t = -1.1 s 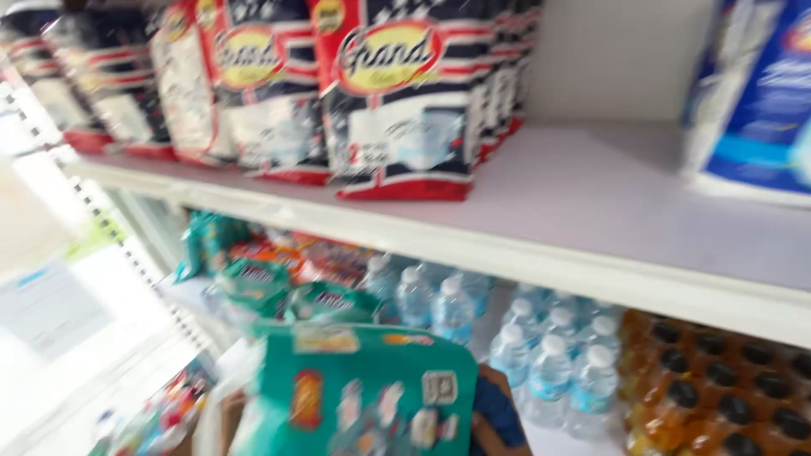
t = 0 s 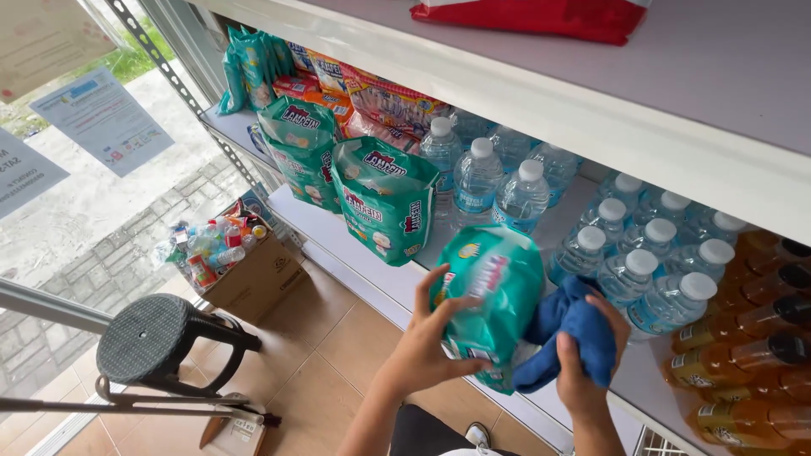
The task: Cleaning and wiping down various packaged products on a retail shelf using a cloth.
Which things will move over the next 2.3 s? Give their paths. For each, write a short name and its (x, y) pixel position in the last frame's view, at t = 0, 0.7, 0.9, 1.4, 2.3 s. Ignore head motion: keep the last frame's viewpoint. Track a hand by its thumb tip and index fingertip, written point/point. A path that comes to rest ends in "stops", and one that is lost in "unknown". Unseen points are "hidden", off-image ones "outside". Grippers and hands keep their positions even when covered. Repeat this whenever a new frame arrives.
blue cloth: (573, 332) (503, 315) (518, 316) (521, 321) (472, 321)
left hand: (487, 362)/(474, 297) (481, 381)/(468, 302) (485, 353)/(452, 284) (466, 317)/(442, 276) (457, 341)/(446, 299)
right hand: (555, 333)/(581, 303) (489, 314)/(494, 269) (494, 313)/(514, 279) (506, 320)/(525, 296) (489, 330)/(458, 279)

